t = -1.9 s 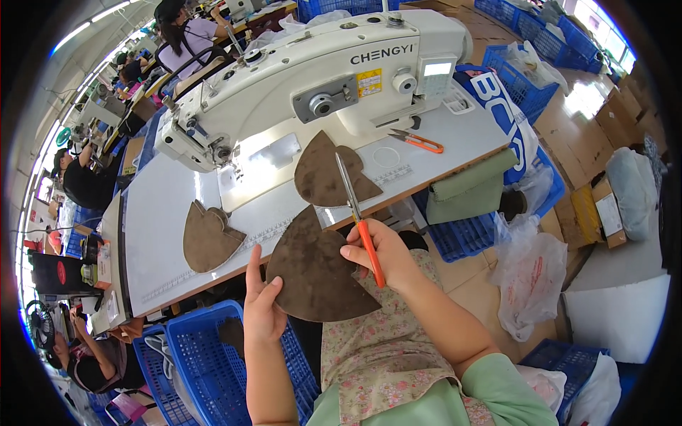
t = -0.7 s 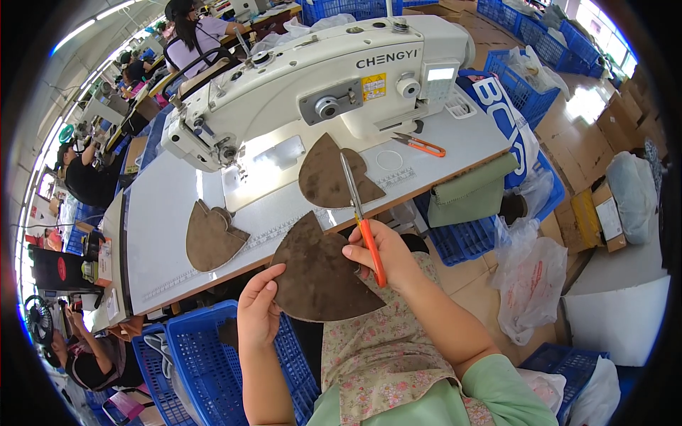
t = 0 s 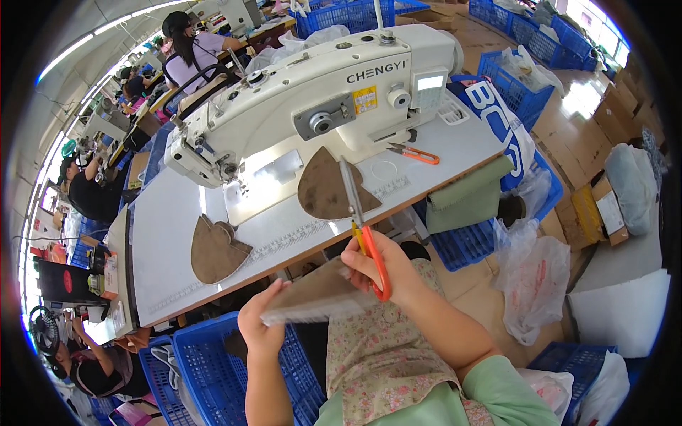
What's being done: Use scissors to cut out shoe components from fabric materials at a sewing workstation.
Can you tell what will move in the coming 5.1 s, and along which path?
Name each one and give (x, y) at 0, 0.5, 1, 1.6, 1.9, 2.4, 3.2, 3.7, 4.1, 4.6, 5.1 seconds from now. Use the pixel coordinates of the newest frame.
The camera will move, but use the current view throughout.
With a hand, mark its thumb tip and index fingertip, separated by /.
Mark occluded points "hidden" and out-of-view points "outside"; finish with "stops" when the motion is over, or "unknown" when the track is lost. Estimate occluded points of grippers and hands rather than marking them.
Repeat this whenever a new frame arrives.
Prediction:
orange and yellow handled scissors: (362, 229) (370, 247) (362, 241) (354, 243) (360, 237) (362, 233) (378, 262) (387, 264) stops
brown fabric piece with white backing: (319, 295) (307, 281) (316, 282) (314, 283) (317, 280) (316, 270) (329, 287) (337, 288) stops
left hand: (292, 305)/(280, 283) (289, 295)/(289, 279) (297, 290)/(295, 273) (291, 287)/(294, 266) (295, 285)/(295, 262) (299, 281)/(299, 261) (316, 304)/(310, 279) (323, 304)/(319, 281) stops
right hand: (345, 258)/(351, 255) (355, 266)/(364, 265) (344, 272)/(358, 262) (340, 277)/(355, 261) (345, 272)/(356, 256) (343, 265)/(357, 250) (355, 285)/(369, 276) (364, 286)/(379, 277) stops

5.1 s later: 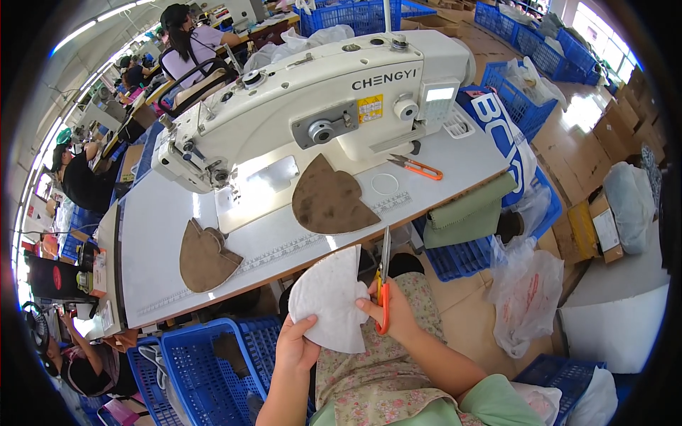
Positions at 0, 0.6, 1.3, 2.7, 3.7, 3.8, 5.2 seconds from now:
orange and yellow handled scissors: (384, 282) (380, 283) (376, 285) (377, 298) (340, 295) (340, 291) (407, 326)
brown fabric piece with white backing: (328, 301) (327, 300) (325, 299) (316, 312) (311, 350) (309, 344) (261, 280)
left hand: (315, 318)/(309, 294) (314, 318)/(309, 294) (312, 315)/(309, 293) (295, 326)/(293, 300) (297, 338)/(306, 323) (288, 327)/(303, 311) (252, 295)/(256, 273)
right hand: (357, 303)/(372, 294) (355, 302)/(370, 294) (352, 302)/(365, 294) (347, 316)/(363, 305) (338, 342)/(347, 314) (338, 335)/(347, 309) (405, 346)/(406, 320)

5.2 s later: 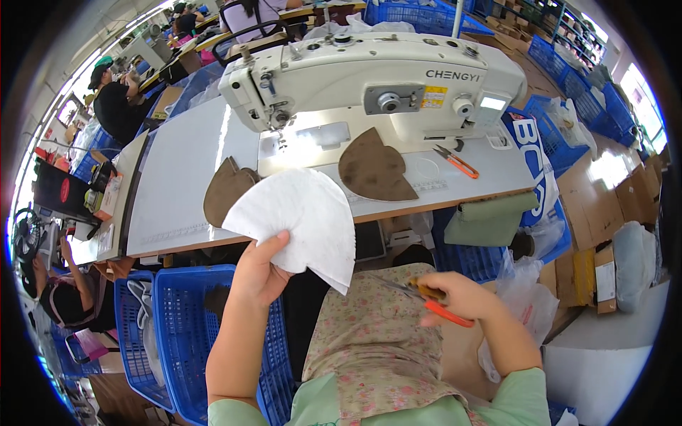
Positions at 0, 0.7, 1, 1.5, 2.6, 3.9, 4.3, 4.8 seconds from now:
orange and yellow handled scissors: (424, 299) (402, 300) (403, 297) (404, 294) stops
brown fabric piece with white backing: (297, 222) (316, 222) (315, 220) (313, 217) (315, 215) stops
left hand: (286, 232)/(292, 215) (305, 231)/(309, 218) (306, 229)/(308, 216) (303, 228)/(305, 215) (304, 227)/(307, 213) stops
right hand: (419, 319)/(424, 294) (406, 324)/(402, 316) (405, 322)/(402, 312) (400, 316)/(413, 313) (404, 319)/(412, 307) (407, 318)/(418, 308) (402, 317)/(417, 305) (403, 315)/(413, 305)

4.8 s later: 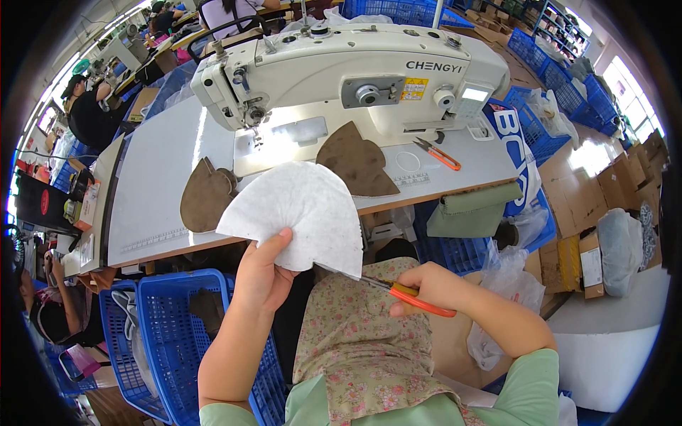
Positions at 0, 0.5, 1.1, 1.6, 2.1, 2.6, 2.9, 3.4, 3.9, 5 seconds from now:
brown fabric piece with white backing: (298, 216) (302, 215) (300, 215) (301, 216) (302, 217) (305, 219) (308, 220) (315, 222) (318, 222) (329, 227)
left hand: (288, 229)/(289, 210) (289, 229)/(293, 212) (288, 229)/(292, 211) (290, 231)/(295, 214) (292, 232)/(296, 214) (295, 232)/(300, 216) (298, 233)/(303, 217) (304, 234)/(309, 216) (307, 233)/(315, 216) (314, 235)/(324, 219)
right hand: (391, 313)/(400, 302) (387, 315)/(403, 301) (388, 315)/(397, 300) (386, 316)/(405, 299) (384, 315)/(405, 296) (387, 314)/(407, 298) (386, 313)/(409, 299) (390, 314)/(409, 299) (393, 311)/(414, 300) (397, 311)/(422, 298)

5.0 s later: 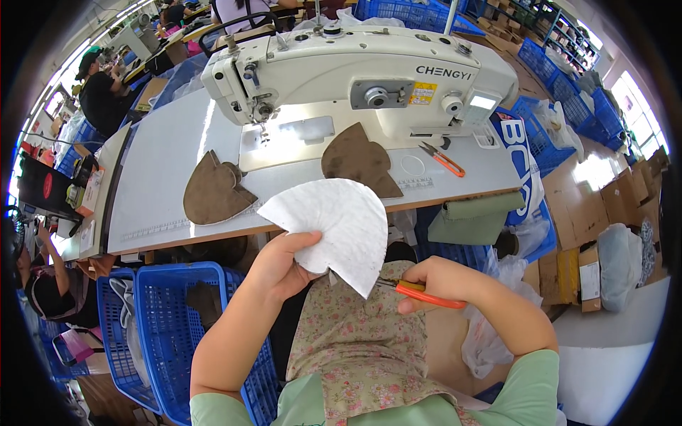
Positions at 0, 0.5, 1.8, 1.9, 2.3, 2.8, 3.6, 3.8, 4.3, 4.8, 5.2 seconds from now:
orange and yellow handled scissors: (397, 285) (401, 286) (403, 295) (403, 286) (415, 280) (442, 280) (437, 296) (425, 291) (422, 264) (443, 223) (445, 225)
brown fabric piece with white backing: (331, 227) (337, 228) (288, 204) (284, 205) (298, 232) (361, 337) (350, 311) (346, 299) (345, 253) (352, 172) (382, 170)
left hand: (316, 233)/(326, 218) (321, 234)/(331, 219) (285, 221)/(285, 200) (281, 222)/(280, 201) (293, 252)/(291, 220) (325, 327)/(346, 310) (301, 294)/(293, 257) (301, 297)/(313, 265) (312, 268)/(314, 239) (335, 171)/(339, 174) (355, 185)/(371, 170)
right hand: (395, 314)/(419, 302) (401, 315)/(419, 298) (405, 320)/(429, 301) (401, 313)/(426, 298) (398, 297)/(414, 293) (421, 290)/(402, 289) (392, 311)/(408, 298) (384, 300)/(401, 290) (391, 274)/(401, 269) (416, 232)/(424, 229) (419, 233)/(425, 229)

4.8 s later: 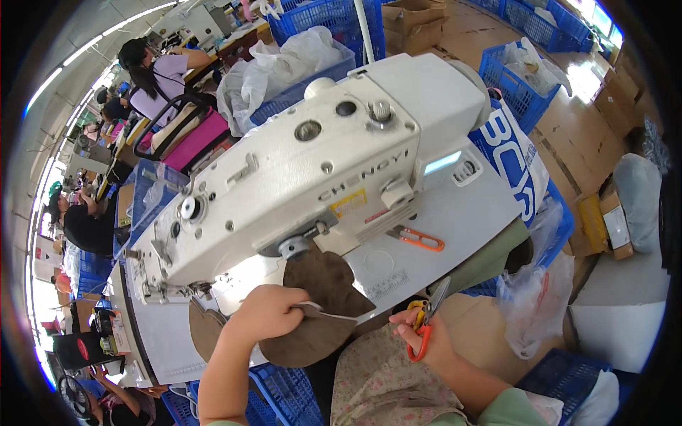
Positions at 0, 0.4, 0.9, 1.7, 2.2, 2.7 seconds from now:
orange and yellow handled scissors: (425, 317) (422, 337) (446, 329) (477, 228) (479, 211) (479, 211)
brown fabric piece with white backing: (305, 335) (339, 302) (318, 299) stops
small stack of brown fabric pieces: (206, 328) (206, 328) (206, 328) (226, 337) (231, 343) (213, 364)
left hand: (297, 310)/(304, 304) (325, 302)/(335, 280) (307, 318)/(278, 295) (225, 336)/(210, 342) (221, 350)/(225, 346) (210, 375)/(212, 354)
right hand: (400, 328)/(409, 322) (398, 343)/(406, 334) (446, 345)/(459, 327) (481, 247)/(490, 227) (446, 257)/(448, 247) (387, 277)/(392, 270)

